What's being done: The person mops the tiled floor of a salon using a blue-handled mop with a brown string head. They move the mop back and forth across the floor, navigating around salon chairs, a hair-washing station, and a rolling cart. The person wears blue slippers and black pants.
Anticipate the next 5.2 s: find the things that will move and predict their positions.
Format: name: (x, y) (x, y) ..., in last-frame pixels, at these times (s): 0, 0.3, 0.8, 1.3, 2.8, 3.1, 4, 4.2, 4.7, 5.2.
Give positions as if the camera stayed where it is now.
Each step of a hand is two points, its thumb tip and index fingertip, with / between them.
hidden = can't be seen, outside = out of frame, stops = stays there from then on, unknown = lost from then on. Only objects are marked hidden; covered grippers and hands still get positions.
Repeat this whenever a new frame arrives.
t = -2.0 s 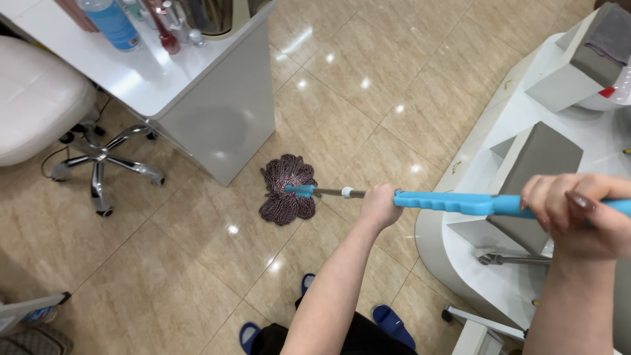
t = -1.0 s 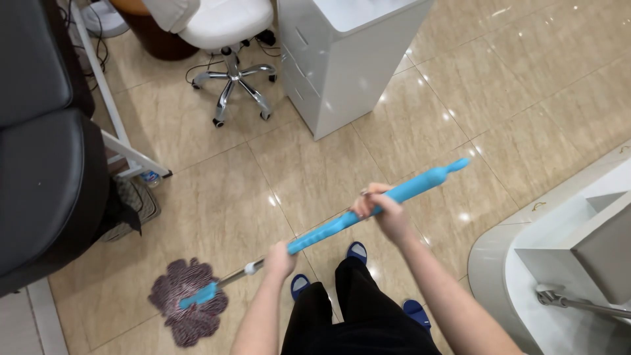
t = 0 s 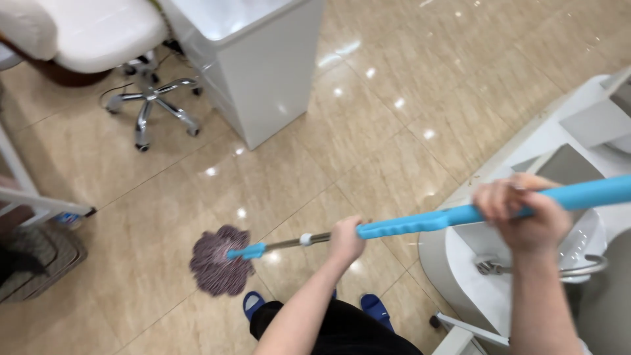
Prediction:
blue-handled string mop: (368, 231) (449, 216) (406, 211) (267, 268) (385, 290) (467, 261) (487, 160) (518, 171) (520, 198) (558, 262)
left hand: (371, 222)/(359, 236) (426, 219)/(427, 225) (397, 212)/(402, 220) (278, 262)/(285, 262) (389, 266)/(380, 279) (459, 248)/(443, 257) (463, 174)/(453, 181) (491, 186)/(476, 193) (500, 219)/(483, 214) (508, 271)/(512, 281)
right hand: (518, 197)/(513, 212) outside (584, 191)/(588, 223) (359, 214)/(358, 228) (588, 307)/(571, 324) outside outside outside (605, 233)/(599, 239) outside

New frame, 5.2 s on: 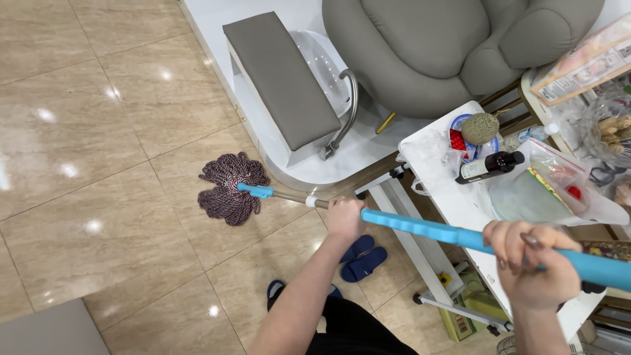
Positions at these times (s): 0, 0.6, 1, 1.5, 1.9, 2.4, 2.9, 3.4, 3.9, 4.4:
blue-handled string mop: (372, 216) (312, 210) (369, 222) (381, 228) (318, 210) (407, 233) (410, 242) (331, 212) (417, 239) (444, 266)
left hand: (358, 217)/(368, 217) (313, 201)/(305, 204) (365, 212)/(357, 220) (362, 224)/(368, 225) (312, 201)/(304, 204) (380, 228)/(388, 231) (380, 237)/(384, 240) (315, 206)/(312, 207) (385, 236)/(388, 242) (418, 253)/(407, 263)
right hand: (532, 244)/(537, 270) (398, 256)/(404, 274) (507, 271)/(502, 288) (530, 281)/(532, 296) (398, 263)/(412, 278) (592, 287)/(590, 306) (581, 302)/(581, 317) (415, 260)/(426, 274) (594, 291)/(596, 300) outside

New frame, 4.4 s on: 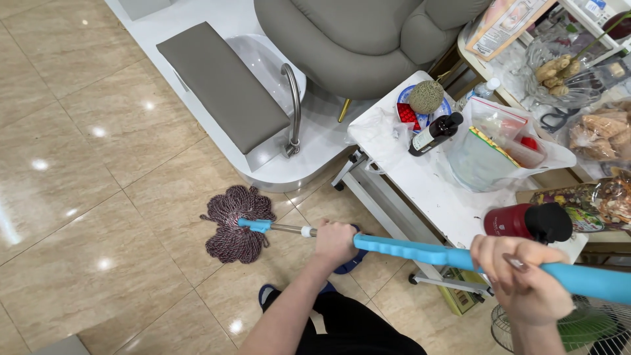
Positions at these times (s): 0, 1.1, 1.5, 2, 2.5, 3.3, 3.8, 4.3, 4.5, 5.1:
blue-handled string mop: (364, 242) (317, 246) (299, 249) (234, 238) (364, 244) (378, 272) (279, 329) (285, 341) (336, 319) (392, 309)
left hand: (360, 234)/(350, 246) (314, 243)/(317, 247) (303, 243)/(299, 250) (250, 225)/(243, 231) (353, 235)/(352, 235) (360, 261)/(364, 260) (276, 314)/(278, 310) (282, 320)/(284, 321) (331, 297)/(331, 297) (374, 293)/(380, 296)
right hand: (510, 271)/(525, 287) (433, 283)/(447, 305) (399, 291)/(413, 309) (277, 289)/(292, 301) (500, 276)/(504, 284) (539, 276)/(551, 292) (363, 315)/(377, 321) (376, 322)/(381, 327) (467, 309)/(472, 318) (573, 329)/(583, 344)

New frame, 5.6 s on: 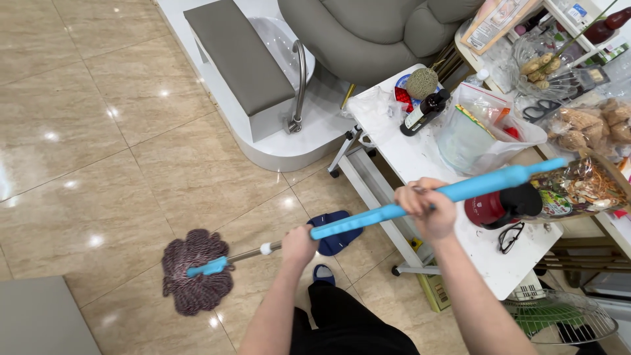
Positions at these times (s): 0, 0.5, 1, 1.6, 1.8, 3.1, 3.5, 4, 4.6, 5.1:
blue-handled string mop: (320, 232) (267, 258) (358, 223) (385, 212) (367, 211) (371, 215) (379, 220) (303, 240) (280, 251) (373, 240)
left hand: (312, 239)/(316, 239) (261, 262)/(263, 261) (347, 226)/(348, 227) (366, 222)/(371, 224) (353, 218)/(358, 220) (359, 221)/(363, 228) (367, 229)/(369, 232) (294, 245)/(297, 244) (274, 254)/(277, 257) (357, 247)/(361, 247)
right hand: (417, 195)/(427, 205) (342, 227)/(355, 242) (483, 188)/(496, 199) (527, 178)/(534, 197) (494, 178)/(500, 190) (512, 172)/(516, 193) (515, 182)/(522, 198) (387, 208)/(397, 220) (365, 219)/(365, 229) (517, 204)/(521, 222)

